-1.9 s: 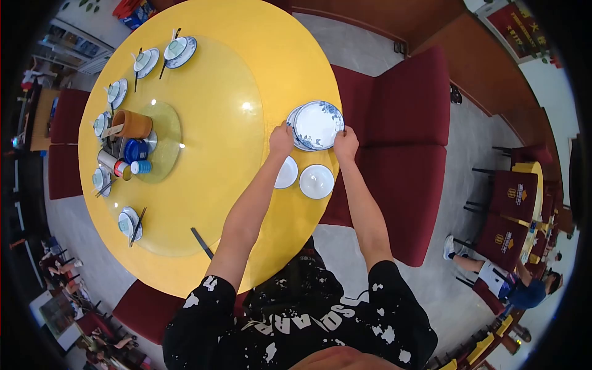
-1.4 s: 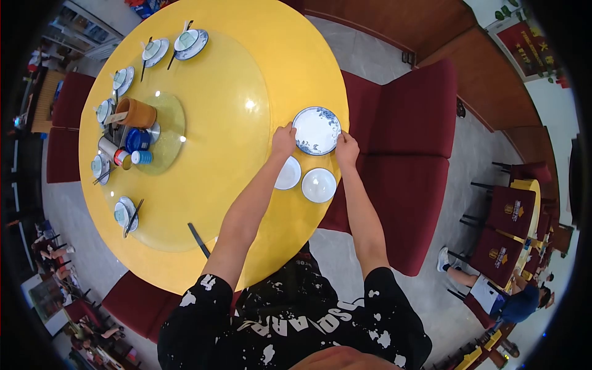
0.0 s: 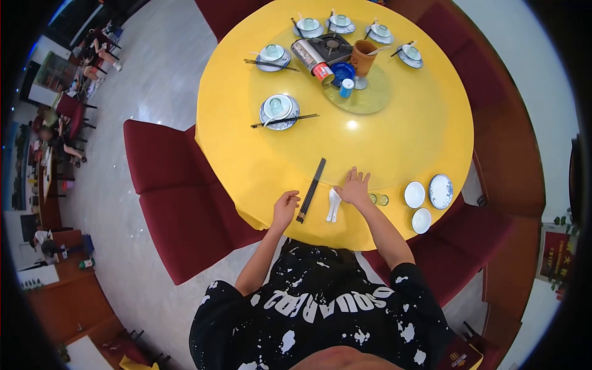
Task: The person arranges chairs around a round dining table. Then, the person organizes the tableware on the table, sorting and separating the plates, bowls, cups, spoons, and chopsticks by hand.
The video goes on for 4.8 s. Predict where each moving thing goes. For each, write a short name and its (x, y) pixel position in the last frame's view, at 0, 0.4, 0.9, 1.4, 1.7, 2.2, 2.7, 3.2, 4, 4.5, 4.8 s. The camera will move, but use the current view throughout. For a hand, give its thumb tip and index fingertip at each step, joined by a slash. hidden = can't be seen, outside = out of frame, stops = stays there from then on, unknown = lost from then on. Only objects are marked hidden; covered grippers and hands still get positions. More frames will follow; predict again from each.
glass turntable: (347, 95) (339, 92) (319, 76) stops
pair of black chopsticks: (285, 120) (285, 120) (285, 120) (341, 146) (350, 147) (288, 202) (265, 213) (265, 180) (260, 181) (258, 178) (253, 176)
pair of black chopsticks: (271, 65) (271, 65) (271, 65) (267, 115) (266, 132) (240, 189) (248, 181) (256, 176) (253, 180) (252, 177) (246, 175)
bundle of black chopsticks: (312, 190) (312, 190) (312, 190) (312, 190) (312, 190) (312, 190) (312, 190) (312, 190) (272, 183) (261, 179) (249, 177)
left hand: (294, 197)/(298, 193) (264, 190)/(268, 184) (227, 162)/(227, 156) (225, 125)/(222, 123) (223, 149)/(226, 149) (204, 216)/(206, 213) (219, 218)/(218, 212) (232, 209)/(229, 195) (226, 214)/(233, 198) (227, 217)/(234, 201) (215, 173)/(215, 170)
right hand: (335, 187)/(351, 170) (335, 185)/(347, 169) (301, 177)/(307, 174) (315, 169)/(308, 173) (319, 167)/(312, 170) (268, 234)/(262, 237) (251, 253)/(246, 256) (244, 218)/(250, 225) (239, 222)/(250, 199) (237, 222)/(242, 199) (256, 193)/(267, 176)

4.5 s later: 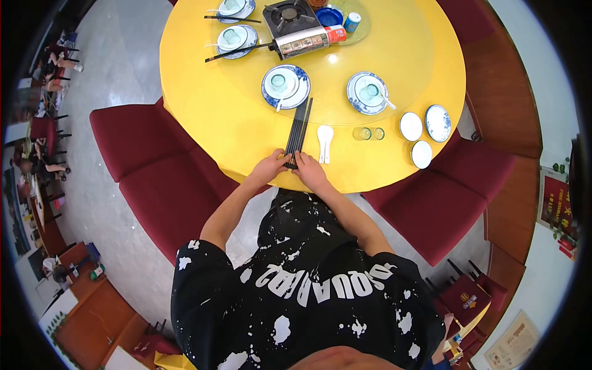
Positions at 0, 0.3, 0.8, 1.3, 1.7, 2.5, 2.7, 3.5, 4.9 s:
white ceramic spoon: (387, 101) (387, 101) (384, 98) (338, 142) (335, 140) (337, 140) (331, 140) (327, 139) (323, 141)
white ceramic spoon: (279, 103) (279, 103) (284, 100) (315, 135) (322, 139) (325, 138) (323, 137) (324, 140) hidden
small green glass cup: (371, 91) (371, 91) (371, 91) (371, 91) (371, 91) (371, 91) (371, 91) (371, 91) (403, 155)
small green glass cup: (278, 81) (278, 81) (278, 81) (278, 81) (278, 81) (278, 81) (278, 81) (278, 81) (356, 158)
left hand: (286, 171)/(290, 156) (278, 136)/(274, 133) (279, 100)/(284, 105) (312, 153)/(307, 153) (323, 159)/(316, 154) (326, 147)/(319, 144) (324, 147)/(317, 144) (322, 146)/(319, 147) (360, 161)/(356, 145)
right hand: (295, 173)/(297, 153) (320, 146)/(326, 130) (389, 102)/(391, 102) (342, 158)/(345, 153) (334, 161)/(343, 150) (333, 157)/(338, 151) (330, 159)/(334, 152) (325, 155)/(332, 148) (396, 149)/(407, 146)

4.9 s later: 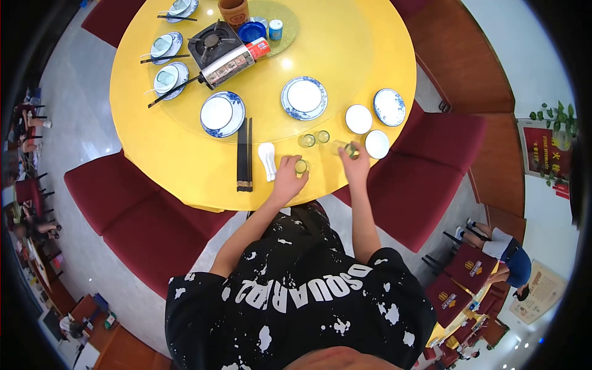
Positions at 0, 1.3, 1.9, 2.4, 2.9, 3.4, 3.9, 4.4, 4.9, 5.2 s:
small green glass cup: (352, 151) (329, 149) (326, 149) (326, 149) (326, 149) (326, 149) (326, 149) (326, 149) (326, 149) hidden
small green glass cup: (301, 166) (313, 154) stops
small white bowl: (304, 96) (304, 96) (304, 96) (385, 144) (374, 142) (381, 144) stops
small white bowl: (216, 113) (216, 113) (219, 111) (368, 110) (364, 120) stops
blue-and-white plate: (304, 99) (304, 99) (304, 99) (304, 99) (304, 99) (304, 99) (300, 100) (340, 100) (388, 109) (397, 113)
blue-and-white plate: (223, 115) (223, 115) (223, 115) (223, 115) (223, 115) (223, 115) (223, 115) (233, 112) (367, 93) (380, 102)
left hand: (303, 170)/(296, 155) (310, 164)/(294, 146) (232, 118)/(210, 92) (366, 124)/(379, 93) (365, 133)/(380, 111) (365, 122)/(372, 98) (212, 131)/(204, 135) (223, 125)/(220, 124) (357, 94)/(352, 89) (375, 97)/(370, 93)
right hand: (339, 148)/(351, 142) (327, 146)/(341, 133) (296, 107)/(315, 80) (378, 146)/(403, 137) (374, 146)/(395, 132) (371, 132)/(390, 120) (322, 99)/(324, 96) (358, 114)/(353, 113) (398, 124)/(398, 122) (408, 124)/(409, 120)

